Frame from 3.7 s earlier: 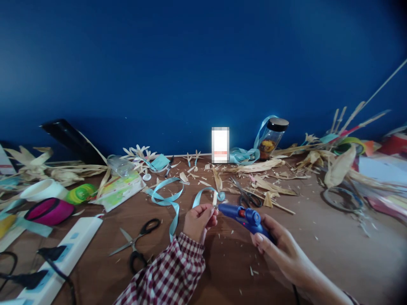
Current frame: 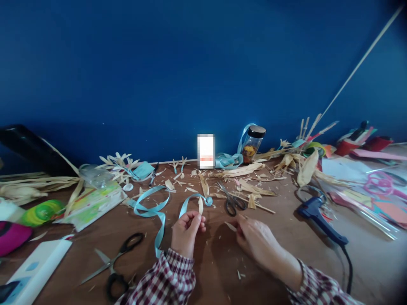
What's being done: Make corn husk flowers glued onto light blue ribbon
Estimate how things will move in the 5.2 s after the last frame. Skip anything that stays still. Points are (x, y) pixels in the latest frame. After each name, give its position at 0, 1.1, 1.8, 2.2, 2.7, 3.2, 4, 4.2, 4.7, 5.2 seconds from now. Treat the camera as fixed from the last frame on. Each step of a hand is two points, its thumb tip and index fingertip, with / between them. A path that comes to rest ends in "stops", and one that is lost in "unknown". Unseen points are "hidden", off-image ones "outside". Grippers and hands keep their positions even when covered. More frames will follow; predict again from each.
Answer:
small corn husk petal: (201, 206) (206, 208) (208, 209) (208, 210) (208, 210) (208, 210) (210, 211) (212, 212) (210, 211) (209, 213)
small corn husk petal: (231, 226) (212, 213) (216, 210) (216, 211) (215, 210) (215, 212) stops
left hand: (202, 214)/(200, 216) (209, 216)/(207, 215) (211, 218)/(209, 216) (212, 219)/(210, 218) (212, 219)/(210, 218) (212, 218)/(209, 220) (213, 220)/(211, 223) (214, 221)/(212, 225) (214, 220)/(211, 221) (212, 220)/(209, 225)
right hand: (243, 232)/(236, 228) (211, 214)/(214, 218) stops

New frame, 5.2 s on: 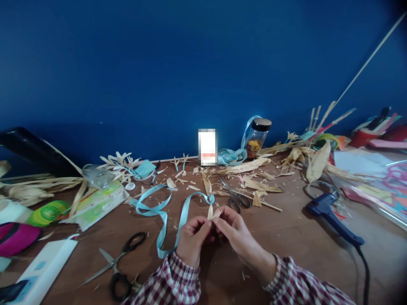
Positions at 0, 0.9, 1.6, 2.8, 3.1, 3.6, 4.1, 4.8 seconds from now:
small corn husk petal: (211, 213) (213, 211) (215, 211) (210, 209) (212, 209) (216, 213) (198, 204) (202, 204)
small corn husk petal: (217, 214) (220, 213) (221, 215) (215, 211) (217, 211) (221, 213) (204, 204) (207, 206)
left hand: (214, 220)/(212, 225) (215, 220)/(212, 224) (215, 221)/(213, 223) (212, 219)/(209, 219) (213, 221)/(211, 221) (217, 224)/(213, 223) (205, 214)/(199, 214) (207, 216)/(201, 216)
right hand: (213, 217)/(217, 221) (215, 213)/(219, 218) (213, 218)/(215, 221) (213, 219)/(213, 221) (213, 218)/(214, 223) (219, 221)/(218, 224) (245, 196)/(245, 195) (245, 211)/(246, 213)

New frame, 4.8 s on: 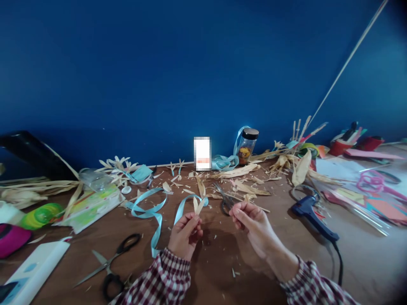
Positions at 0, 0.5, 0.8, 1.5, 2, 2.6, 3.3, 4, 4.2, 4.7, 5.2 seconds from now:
small corn husk petal: (196, 205) (196, 206) (198, 205) (223, 203) (215, 205) (204, 217) hidden hidden (203, 218) stops
small corn husk petal: (200, 207) (201, 207) (203, 206) (226, 207) (218, 209) (208, 219) stops
left hand: (200, 216)/(194, 217) (200, 216)/(195, 216) (201, 215)/(197, 216) (224, 213)/(222, 217) (216, 212)/(216, 211) (201, 222)/(203, 218) (218, 219)/(218, 218) (208, 200)/(211, 203) (212, 193)/(214, 200) (203, 186)/(205, 182) (178, 211)/(181, 209)
right hand: (234, 208)/(235, 211) (231, 202)/(232, 211) (213, 214)/(214, 222) (217, 249)/(216, 253) (216, 247)/(217, 250) (223, 216)/(228, 228) (221, 217)/(226, 226) (222, 214)/(228, 225) (222, 215)/(226, 226) (217, 224)/(221, 234) (216, 225)/(221, 235)

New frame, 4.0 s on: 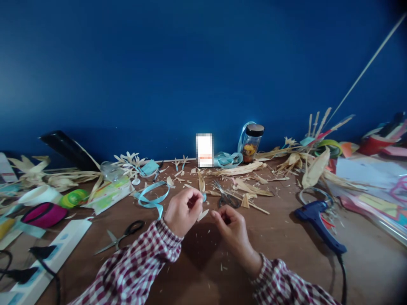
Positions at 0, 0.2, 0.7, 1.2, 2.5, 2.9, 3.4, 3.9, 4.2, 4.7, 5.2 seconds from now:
small corn husk petal: hidden hidden hidden hidden hidden hidden hidden hidden hidden (195, 206) (207, 212)
light blue ribbon strip: (153, 201) (153, 201) (153, 201) (152, 198) (143, 201) (142, 201) (128, 202) stops
tapered corn husk scrap: (202, 182) (202, 182) (202, 182) (202, 182) hidden hidden (211, 186) (211, 182) stops
left hand: (199, 197)/(202, 200) (205, 190)/(207, 197) (197, 183)/(200, 179) (177, 204)/(180, 202) (147, 187)/(152, 184) (140, 192)/(144, 189) (175, 189)/(179, 187) (197, 185)/(196, 184) (195, 185)/(195, 185) (197, 213)/(194, 213) (210, 218)/(207, 218)
right hand: (213, 212)/(218, 222) (213, 213)/(217, 223) (207, 221)/(211, 230) (206, 221)/(211, 231) (186, 191)/(181, 191) (207, 182)/(208, 178) (214, 181)/(213, 182) (215, 197)/(217, 199) (209, 209)/(210, 211) (228, 241)/(229, 242) (211, 221)/(209, 220)

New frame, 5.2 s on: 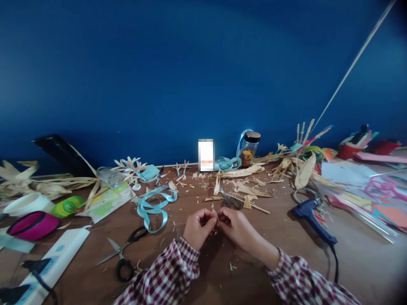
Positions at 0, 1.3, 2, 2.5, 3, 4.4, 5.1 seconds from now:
small corn husk petal: (214, 213) (197, 207) stops
large dried corn husk: (242, 172) (237, 173) (236, 176) (243, 165) (251, 153) (198, 193) (203, 190)
tapered corn husk scrap: (218, 184) (218, 184) (209, 175) (192, 193) stops
left hand: (218, 219)/(215, 219) (214, 229)/(215, 218) (214, 229)/(214, 217) (214, 229)/(215, 218) (214, 230)/(215, 218) (201, 210)/(201, 210) (208, 215)/(205, 218)
right hand: (218, 222)/(217, 221) (246, 172)/(243, 172) (241, 175)/(245, 173) unknown

